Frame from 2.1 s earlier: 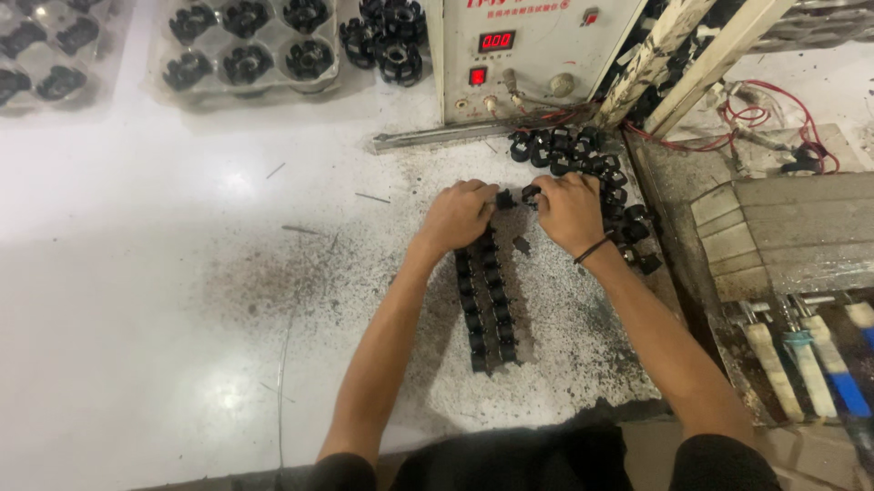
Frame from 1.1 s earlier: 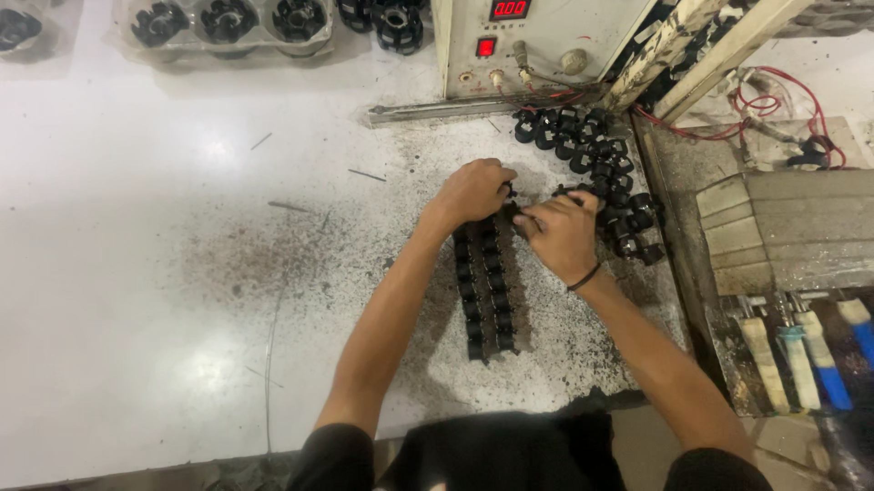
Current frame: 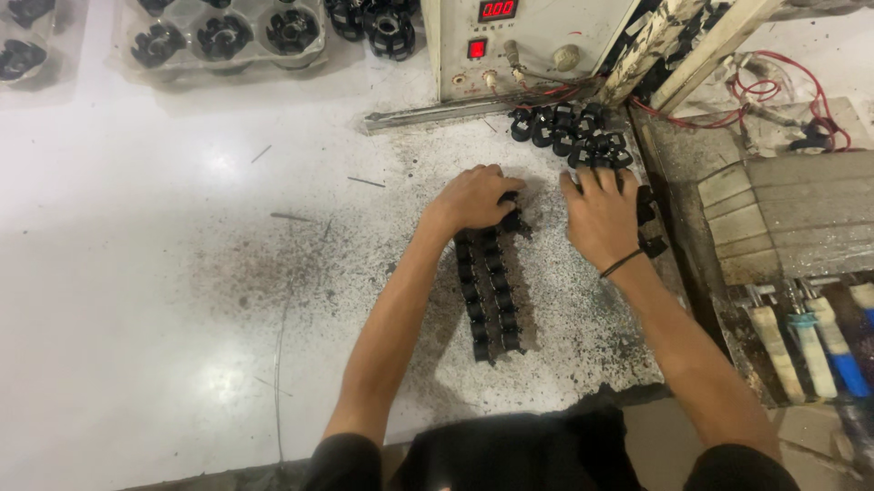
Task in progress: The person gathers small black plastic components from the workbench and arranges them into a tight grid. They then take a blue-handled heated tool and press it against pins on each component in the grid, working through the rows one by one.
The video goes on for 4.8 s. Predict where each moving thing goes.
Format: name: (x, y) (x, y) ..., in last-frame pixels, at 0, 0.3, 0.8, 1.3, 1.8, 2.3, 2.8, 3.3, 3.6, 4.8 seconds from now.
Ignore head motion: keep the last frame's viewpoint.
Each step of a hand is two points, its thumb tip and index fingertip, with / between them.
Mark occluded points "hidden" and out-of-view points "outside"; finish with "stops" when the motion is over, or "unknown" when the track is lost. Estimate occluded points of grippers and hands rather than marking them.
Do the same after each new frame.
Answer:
small black plastic component: hidden (530, 230) (520, 234) (513, 220) stops
small black plastic component: hidden hidden hidden hidden hidden (558, 195) (521, 278) (516, 276) hidden hidden
small black plastic component: hidden hidden hidden hidden hidden hidden hidden (560, 231) (569, 251) hidden
left hand: (511, 209)/(523, 186) (513, 229)/(525, 189) (510, 227)/(520, 192) (516, 250)/(523, 185) (512, 248)/(524, 184) (518, 256)/(527, 184) (515, 266)/(530, 186) (517, 272)/(529, 187) (510, 286)/(535, 188) (510, 285)/(531, 192)
right hand: (568, 208)/(563, 185) (537, 245)/(537, 218) (516, 247)/(527, 246) (550, 187)/(552, 179) (523, 263)/(534, 260) (570, 204)/(564, 189) (522, 282)/(532, 287) (576, 240)/(562, 224) (586, 267)/(578, 245) (528, 324)/(538, 320)

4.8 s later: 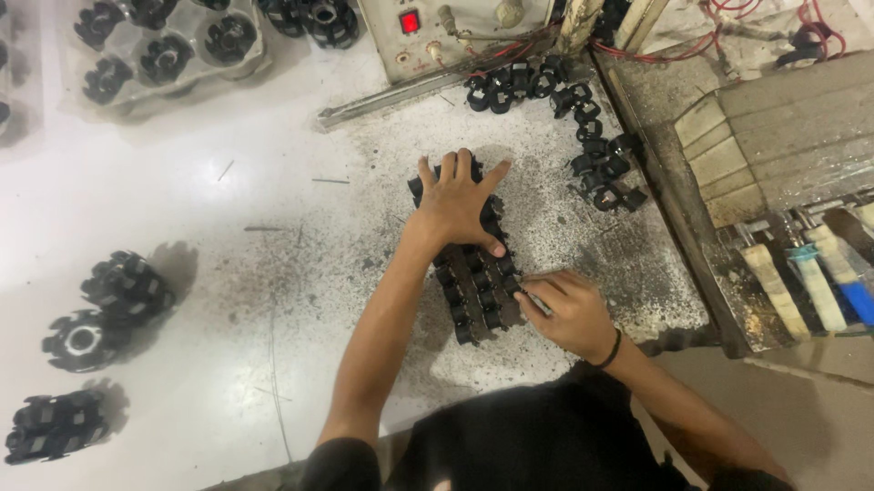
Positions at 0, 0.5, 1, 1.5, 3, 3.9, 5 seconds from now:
small black plastic component: hidden hidden (553, 222) (521, 308) stops
left hand: (498, 260)/(506, 161) (495, 257)/(496, 151) (507, 298)/(509, 285) (505, 295)/(507, 286) (480, 165)/(479, 143) (502, 191)/(510, 157) (513, 204)/(517, 160)
right hand: (517, 298)/(527, 292) (570, 208)/(567, 194) (564, 231)/(550, 214) (524, 318)/(533, 318) (533, 132)/(522, 120) (537, 158)/(537, 147) (554, 152)/(547, 141)

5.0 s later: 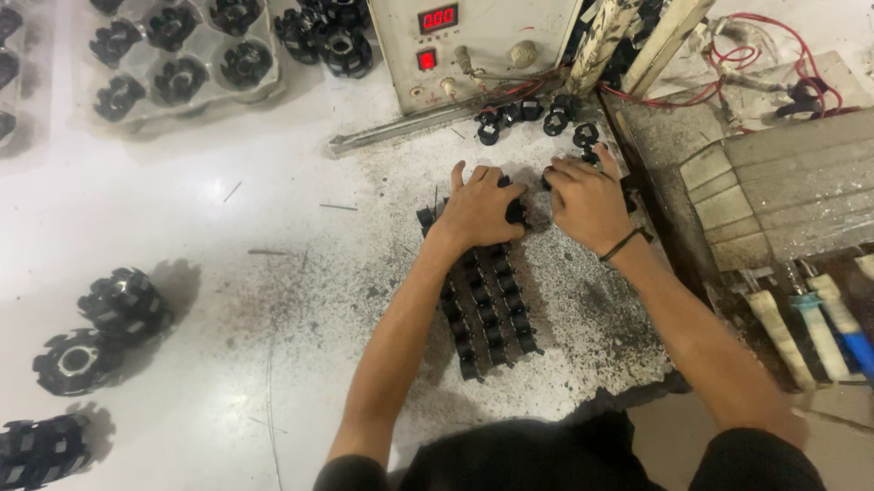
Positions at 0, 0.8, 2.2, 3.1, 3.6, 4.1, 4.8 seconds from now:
small black plastic component: hidden hidden hidden (568, 284) (535, 294) (535, 294) hidden
small black plastic component: hidden hidden (637, 239) (637, 239) (637, 239) (637, 239) (578, 334)
left hand: (517, 234)/(522, 192) (518, 234)/(526, 183) (528, 268)/(538, 176) (530, 289)/(538, 186) (528, 286)/(535, 188) stops
right hand: (559, 186)/(553, 175) (596, 220)/(584, 205) (563, 280)/(573, 258) (576, 291)/(576, 287) (596, 224)/(613, 203) (557, 340)/(568, 333) (584, 338)/(589, 332)

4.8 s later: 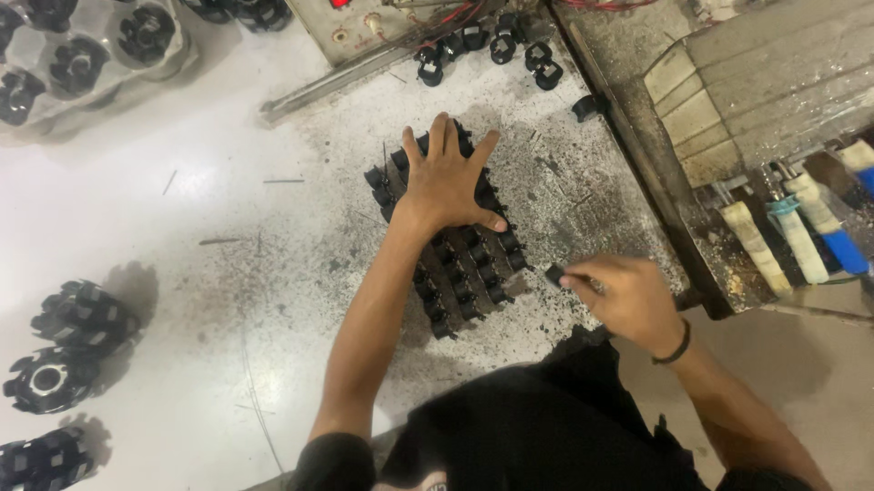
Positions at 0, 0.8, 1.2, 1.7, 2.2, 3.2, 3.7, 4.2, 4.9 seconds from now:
small black plastic component: (556, 274) (531, 283) (531, 283) (531, 283) (531, 283) (531, 283) (531, 283) hidden hidden
small black plastic component: (586, 108) (538, 124) (496, 123) (480, 124) hidden hidden hidden hidden hidden
small black plastic component: hidden hidden hidden (540, 60) (540, 60) (538, 71) (531, 189) hidden hidden
left hand: (502, 236)/(493, 132) (450, 130)/(437, 106) (463, 139)/(458, 134) (467, 132)/(462, 118) (476, 131)/(485, 119) (489, 127)/(497, 110) (513, 176)/(511, 118) (525, 192)/(510, 122) (528, 189)/(513, 121)
right hand: (562, 278)/(567, 270) (529, 134)/(533, 109) (504, 129)/(519, 131) (538, 110)/(525, 104) (536, 117)/(524, 105) (559, 81)/(546, 60) (538, 196)/(545, 191) (465, 96)/(448, 63) (470, 60)/(490, 17)

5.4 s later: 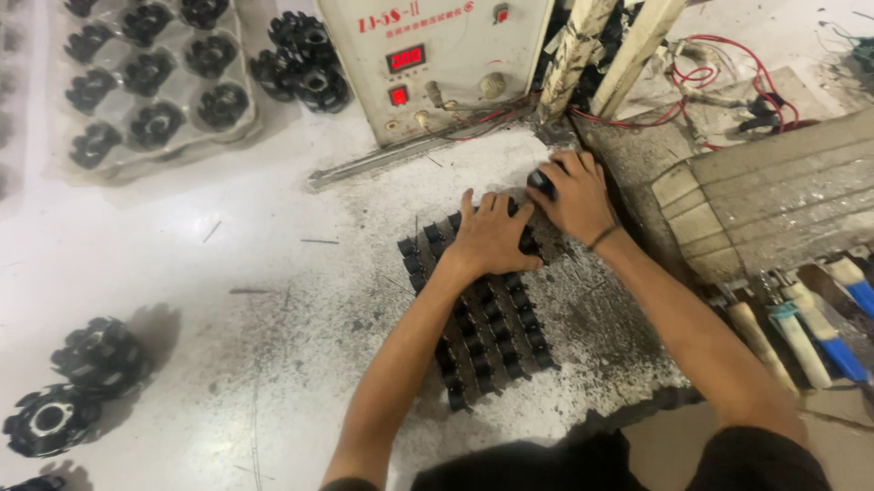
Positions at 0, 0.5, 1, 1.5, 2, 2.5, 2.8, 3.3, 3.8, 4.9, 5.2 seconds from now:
small black plastic component: hidden hidden hidden (599, 228) (581, 288) (554, 305) (550, 315) (544, 308) hidden hidden hidden
small black plastic component: hidden (606, 210) (606, 210) (606, 210) (606, 210) (606, 210) (606, 210) (606, 210) (603, 278) hidden hidden
small black plastic component: hidden (578, 198) (578, 198) (578, 198) (578, 198) (578, 198) (578, 198) (578, 198) (578, 198) (592, 334) (573, 350)
left hand: (538, 268)/(526, 206) (532, 269)/(523, 204) (541, 276)/(532, 195) (537, 288)/(527, 204) (545, 303)/(534, 201) (538, 307)/(529, 206) (540, 306)/(530, 206) (537, 304)/(528, 208) (536, 294)/(528, 234) (545, 335)/(550, 325) (550, 335)/(552, 324)
right hand: (530, 190)/(540, 167) (586, 310)/(558, 281) (592, 254)/(574, 232) (549, 304)/(555, 300) (595, 295)/(593, 292) (566, 318)/(561, 295) (554, 330)/(558, 321) (567, 290)/(570, 286) (606, 298)/(601, 276) (586, 349)/(589, 327) (563, 361)/(567, 351)

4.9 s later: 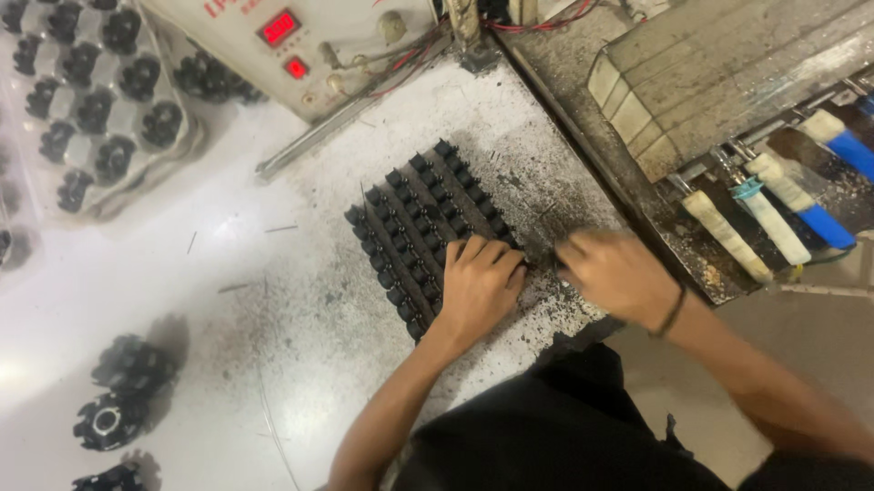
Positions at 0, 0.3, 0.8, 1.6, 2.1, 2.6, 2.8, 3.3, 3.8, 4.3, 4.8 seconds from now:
blue-handled soldering iron: outside outside outside outside outside outside outside (873, 112) outside (539, 255) (747, 322)
solder wire: hidden hidden hidden hidden hidden (438, 409) (491, 378) (583, 387) (591, 361) (550, 295) hidden
small black plastic component: (553, 259) (531, 280) (530, 280) (530, 280) (530, 280) hidden hidden hidden hidden hidden hidden
left hand: (516, 269)/(518, 259) (520, 268)/(521, 257) (440, 141)/(435, 123) (270, 446)/(228, 455) (299, 475)/(295, 464) (420, 426)/(426, 423) (478, 385)/(491, 376) (558, 391)/(577, 381) (597, 354)/(612, 362) (558, 294)/(570, 291) (512, 303)/(525, 276)
right hand: (563, 274)/(564, 251) (541, 291)/(542, 280) (541, 287)/(547, 258) (608, 293)/(607, 284) (445, 406)/(432, 401) (512, 359)/(508, 354) (524, 356)/(514, 357) outside outside (552, 380)/(573, 314) (737, 328)/(725, 299)

